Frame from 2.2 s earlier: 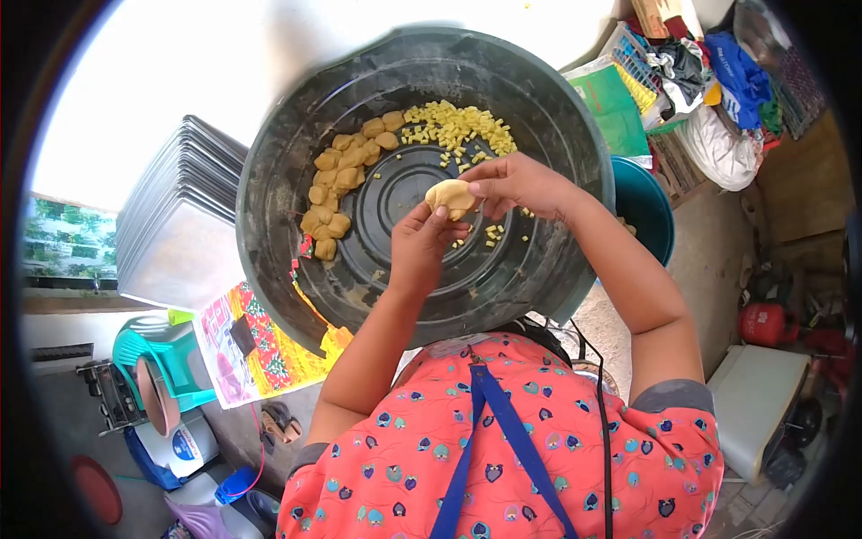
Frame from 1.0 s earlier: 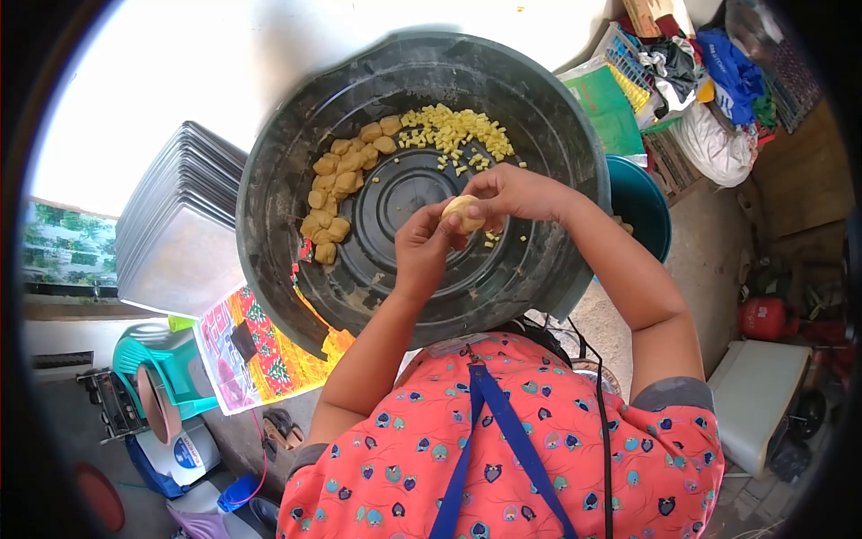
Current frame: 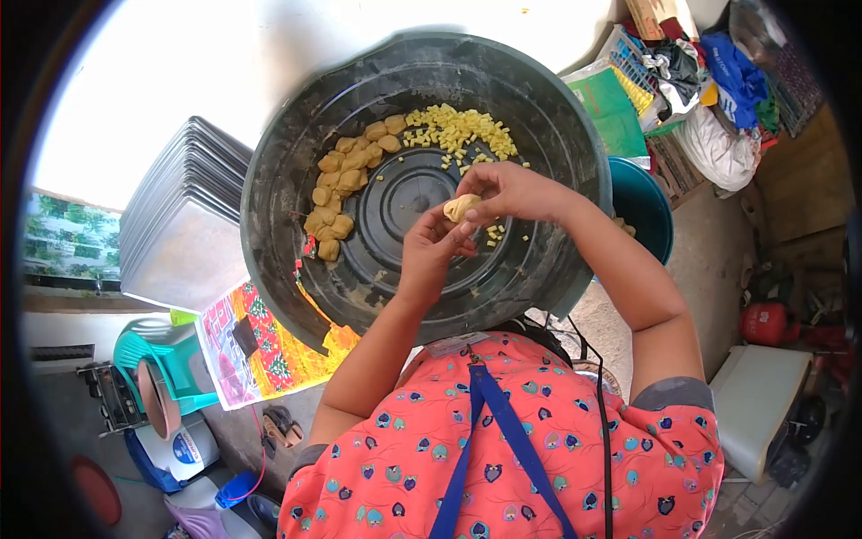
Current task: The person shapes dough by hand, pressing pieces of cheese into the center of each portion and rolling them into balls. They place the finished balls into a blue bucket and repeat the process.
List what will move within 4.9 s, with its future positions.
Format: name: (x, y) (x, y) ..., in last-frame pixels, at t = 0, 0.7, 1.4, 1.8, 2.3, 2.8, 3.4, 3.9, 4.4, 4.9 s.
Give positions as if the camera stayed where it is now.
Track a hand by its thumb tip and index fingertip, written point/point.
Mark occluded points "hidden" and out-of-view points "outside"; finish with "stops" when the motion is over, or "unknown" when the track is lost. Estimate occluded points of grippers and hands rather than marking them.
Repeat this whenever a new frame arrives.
tan dough ball: (462, 208) (462, 207) (458, 222) (453, 218) (445, 230) (442, 220) (404, 230) (390, 247) (394, 257) (617, 93)
left hand: (463, 222)/(461, 207) (452, 225)/(458, 212) (458, 219)/(454, 217) (442, 221)/(444, 212) (432, 211)/(453, 210) (434, 219)/(433, 190) (389, 229)/(406, 219) (384, 253)/(387, 229) (379, 264)/(392, 253) (404, 282)/(412, 274)
right hand: (470, 215)/(463, 200) (474, 185)/(467, 188) (467, 226)/(460, 209) (467, 211)/(455, 206) (466, 224)/(451, 211) (453, 229)/(455, 214) (412, 239)/(403, 217) (398, 255)/(385, 236) (391, 270)/(384, 249) (627, 96)/(631, 83)

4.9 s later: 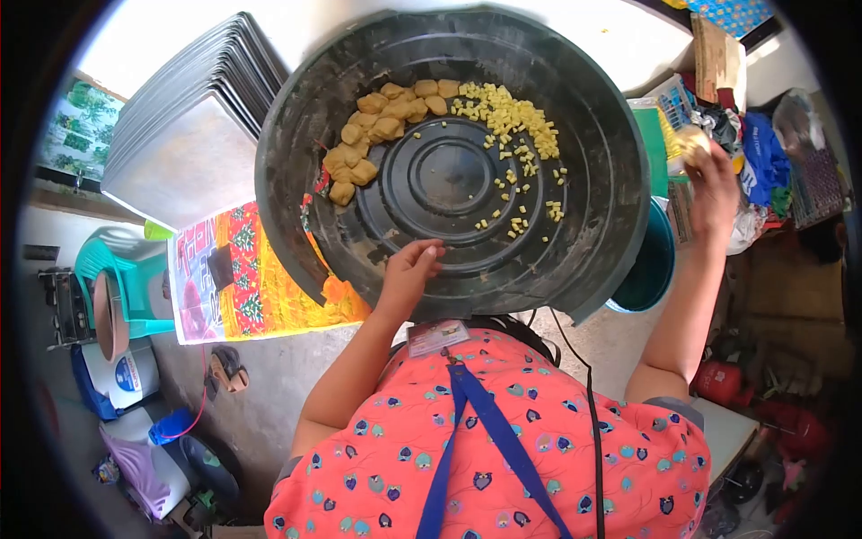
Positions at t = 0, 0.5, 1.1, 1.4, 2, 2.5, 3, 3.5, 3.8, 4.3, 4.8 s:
tan dough ball: hidden hidden hidden hidden hidden (622, 128) (415, 229) (424, 219) (423, 220) (409, 217) (419, 217)
left hand: (431, 248)/(439, 241) (432, 254)/(434, 249) (426, 252)/(426, 247) (425, 255)/(424, 250) (431, 254)/(430, 250) (442, 218)/(446, 206) (411, 235)/(411, 228) (420, 222)/(422, 214) (416, 221)/(421, 215) (409, 213)/(405, 219) (408, 222)/(416, 214)
right hand: (700, 150)/(703, 140) (636, 246)/(632, 242) (603, 236)/(602, 227) (597, 231)/(600, 224) (605, 226)/(604, 227) (634, 124)/(622, 109) (419, 221)/(409, 213) (434, 221)/(425, 212) (430, 218)/(421, 211) (420, 219)/(409, 204) (428, 215)/(424, 205)

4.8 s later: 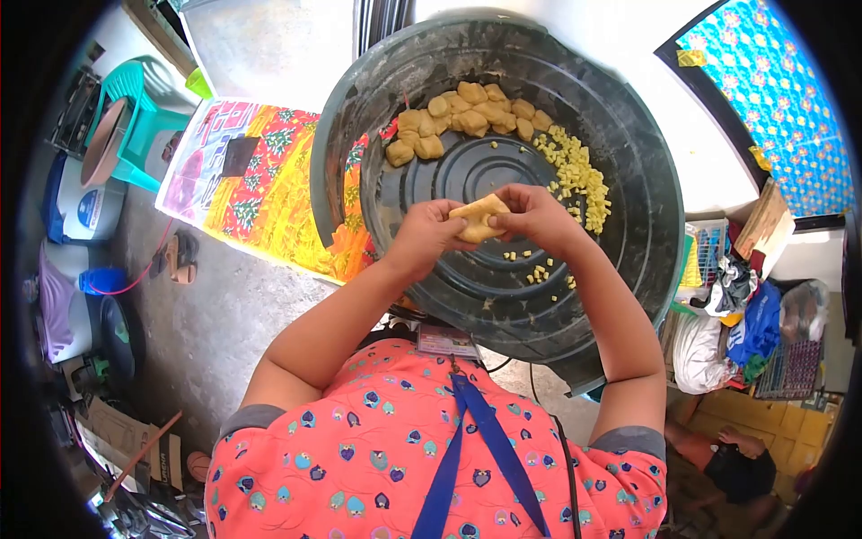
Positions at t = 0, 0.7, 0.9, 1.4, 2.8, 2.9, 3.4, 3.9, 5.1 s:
tan dough ball: (480, 218) (479, 209) (474, 220) (478, 205) (548, 221) (556, 230) (718, 333) hidden hidden
left hand: (468, 218)/(476, 215) (461, 201)/(478, 201) (462, 203)/(481, 209) (476, 212)/(480, 192) (533, 220)/(542, 202) (538, 230)/(548, 215) (525, 283)/(534, 280) (463, 279)/(476, 279) (459, 247)/(465, 228)
right hand: (491, 222)/(489, 210) (504, 214)/(489, 192) (484, 228)/(479, 204) (483, 223)/(489, 208) (548, 229)/(545, 205) (559, 239)/(554, 218) (719, 337)/(730, 324) (666, 359)/(665, 355) (632, 327)/(641, 318)

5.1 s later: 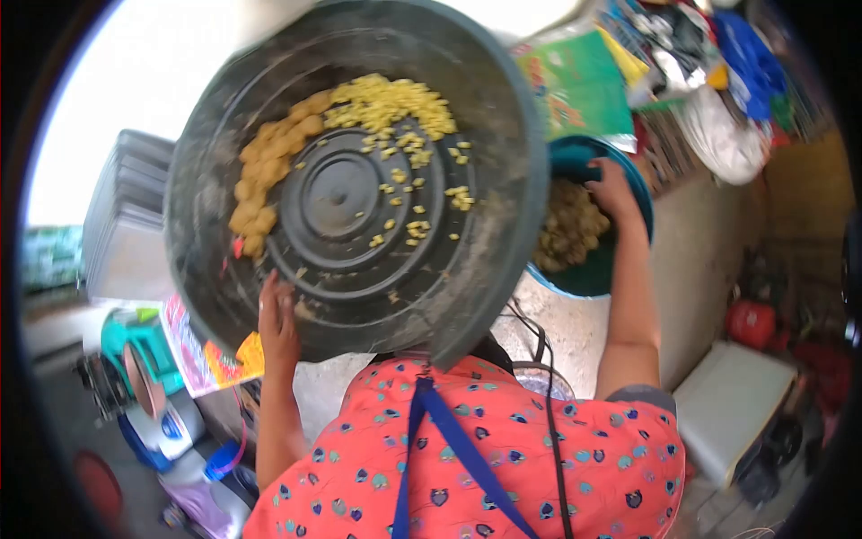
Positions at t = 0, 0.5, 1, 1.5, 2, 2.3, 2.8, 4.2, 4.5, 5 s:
tan dough ball: (265, 220) (265, 220) (280, 205) (301, 185) (298, 188) (289, 211) (278, 261) (265, 276) (302, 250) (328, 201)
left hand: (291, 301)/(285, 283) (255, 229)/(245, 225) (269, 224)/(257, 217) (270, 208)/(275, 196) (271, 207)/(278, 199) (263, 234)/(269, 227) (244, 293)/(252, 286) (226, 309)/(234, 299) (259, 285)/(270, 272) (303, 243)/(312, 227)
right hand: (590, 180)/(595, 162) (333, 95)/(337, 68) (377, 133)/(385, 117) (269, 218)/(292, 200) (610, 260)/(605, 267) (507, 412)/(514, 407) (494, 423)/(485, 413) (510, 408)/(521, 386) (276, 305)/(290, 264) (302, 249)/(319, 231)

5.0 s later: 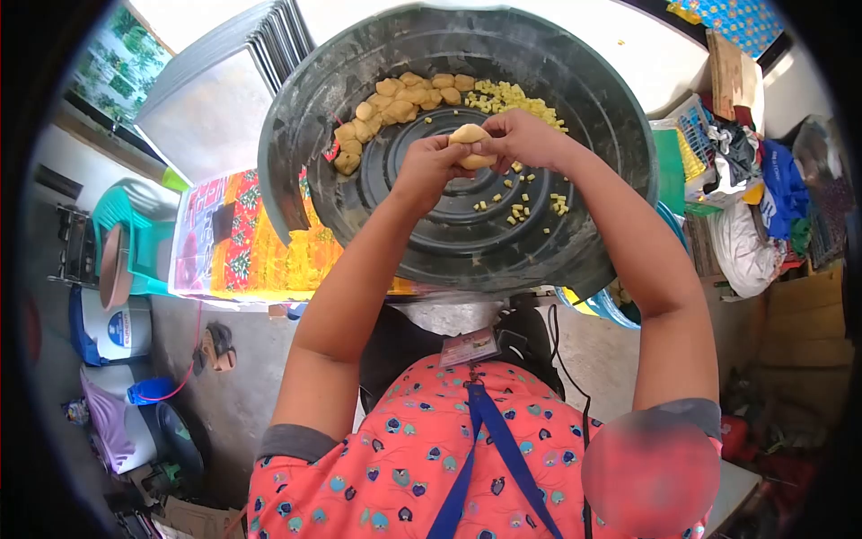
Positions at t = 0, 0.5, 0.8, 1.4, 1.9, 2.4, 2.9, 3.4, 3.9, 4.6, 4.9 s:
tan dough ball: (471, 146) (477, 122) (457, 138) (431, 139) (452, 143) (459, 146) (463, 135) (457, 132) (457, 125) (458, 122) (451, 129)
left hand: (473, 147)/(477, 144) (475, 119)/(479, 117) (456, 142)/(457, 133) (431, 134)/(432, 130) (455, 135)/(459, 137) (458, 139)/(467, 139) (453, 129)/(471, 127) (454, 131)/(456, 117) (452, 134)/(458, 133) (453, 123)/(466, 118) (449, 129)/(458, 126)
right hand: (471, 150)/(479, 152) (476, 120)/(476, 125) (482, 149)/(482, 149) (535, 182)/(533, 175) (459, 131)/(453, 127) (470, 145)/(461, 133) (470, 135)/(462, 122) (459, 125)/(461, 127) (464, 126)/(462, 124) (465, 115)/(457, 112) (465, 121)/(456, 113)

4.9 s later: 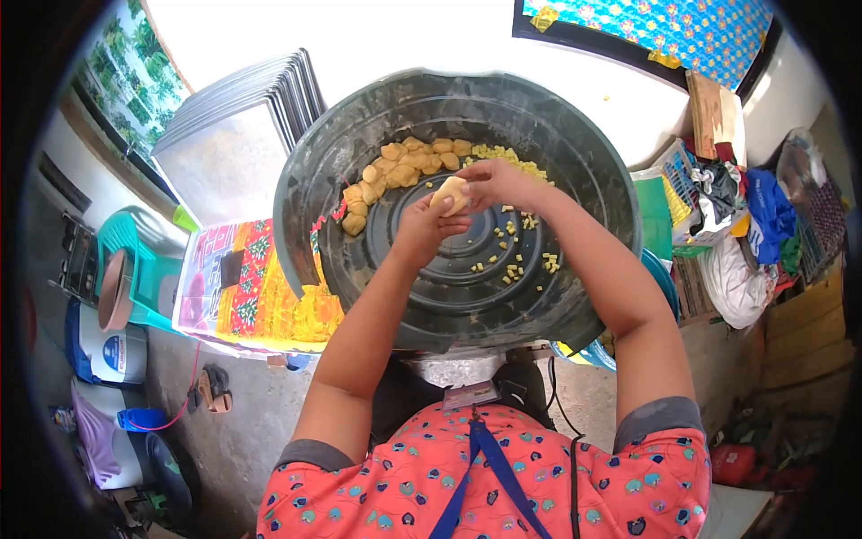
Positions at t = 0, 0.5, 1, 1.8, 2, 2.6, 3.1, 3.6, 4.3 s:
tan dough ball: (451, 197) (458, 206) (683, 185) hidden hidden hidden hidden hidden hidden
tan dough ball: hidden hidden hidden hidden hidden hidden (393, 157) (469, 179) (470, 200)
left hand: (450, 198)/(457, 194) (421, 180)/(468, 183) (428, 179)/(466, 182) (443, 184)/(460, 189) (454, 169)/(453, 172) (385, 193)/(362, 169) (402, 159)/(395, 157) (471, 178)/(474, 172) (468, 197)/(467, 192)
right hand: (463, 190)/(456, 181) (461, 226)/(441, 192) (686, 185)/(680, 167) (661, 231)/(669, 209) (616, 151)/(616, 137) (538, 169)/(540, 158) (535, 177)/(537, 164) (476, 183)/(480, 177) (506, 176)/(504, 176)

